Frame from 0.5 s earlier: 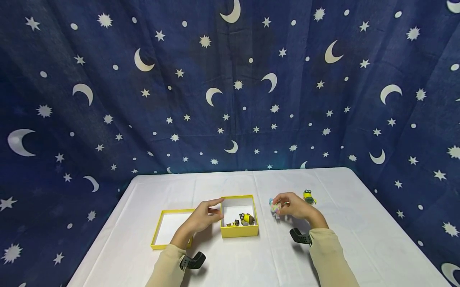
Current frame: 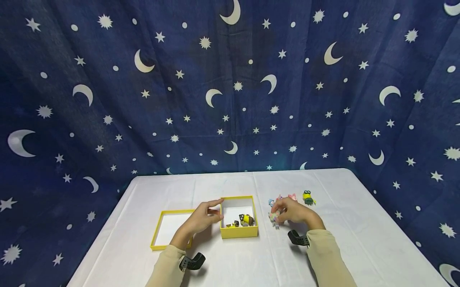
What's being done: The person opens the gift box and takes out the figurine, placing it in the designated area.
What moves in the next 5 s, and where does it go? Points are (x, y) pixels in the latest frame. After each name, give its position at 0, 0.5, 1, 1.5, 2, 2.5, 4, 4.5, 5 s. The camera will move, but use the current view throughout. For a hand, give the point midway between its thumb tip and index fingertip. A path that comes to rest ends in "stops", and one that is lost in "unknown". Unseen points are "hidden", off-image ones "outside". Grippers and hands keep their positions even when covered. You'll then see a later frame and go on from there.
right hand: (276, 219) (277, 221) (277, 221) (277, 219) (278, 204) (267, 194) (246, 205) (245, 206) (244, 209)

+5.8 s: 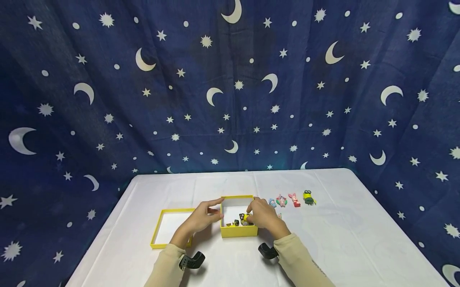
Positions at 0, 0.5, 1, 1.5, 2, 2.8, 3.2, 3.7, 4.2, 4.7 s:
two-eyed minion figurine in brown outfit: (246, 218) (245, 220) (245, 216) (243, 199) (247, 195) (249, 193) (251, 193) (253, 192) (254, 192) (258, 192)
right hand: (248, 218) (249, 221) (248, 216) (247, 200) (251, 190) (247, 193) (249, 194) (252, 193) (254, 192) (257, 193)

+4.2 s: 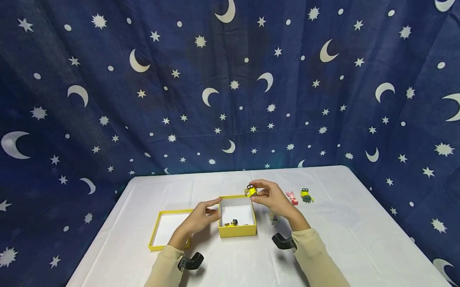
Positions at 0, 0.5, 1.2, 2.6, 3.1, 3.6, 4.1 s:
two-eyed minion figurine in brown outfit: (252, 191) (255, 191) (268, 192) (286, 206) (287, 212) stops
right hand: (251, 192) (254, 192) (268, 192) (287, 207) (288, 214) stops

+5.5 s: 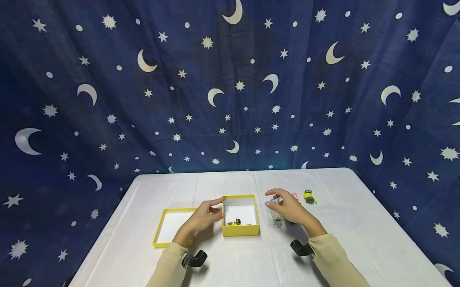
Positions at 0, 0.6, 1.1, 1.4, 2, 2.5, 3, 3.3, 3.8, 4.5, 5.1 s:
one-eyed yellow minion figurine: (234, 223) (234, 223) (234, 223) (234, 223) (234, 223) (234, 223) (235, 222) (236, 215) (240, 204) (249, 193) (251, 191)
right hand: (267, 200) (248, 206) (240, 213) (237, 218) (238, 223) (239, 224) (239, 218) (240, 210) (245, 197) (254, 189) (255, 191)

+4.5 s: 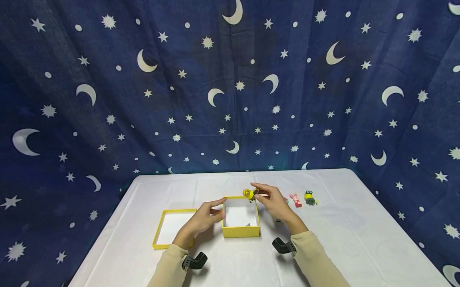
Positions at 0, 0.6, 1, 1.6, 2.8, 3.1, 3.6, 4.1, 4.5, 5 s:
one-eyed yellow minion figurine: (249, 195) (252, 192) (255, 188) (261, 188) (290, 193) (296, 195) (301, 201) (303, 211) (303, 215) (304, 215)
right hand: (254, 191) (255, 192) (257, 188) (260, 188) (290, 193) (297, 194) (303, 200) (305, 209) (305, 213) (305, 214)

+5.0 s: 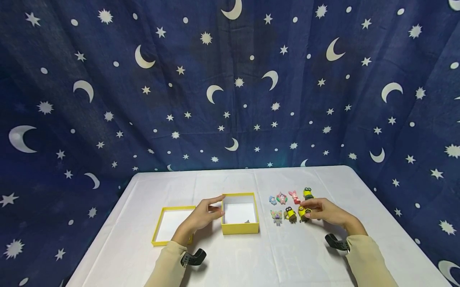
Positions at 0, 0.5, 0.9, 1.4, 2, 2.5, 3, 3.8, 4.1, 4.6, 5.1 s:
right hand: (305, 211) (306, 207) (308, 204) (309, 196) (297, 197) (280, 199) (259, 203) (248, 216) (247, 221) (249, 224) (249, 224)

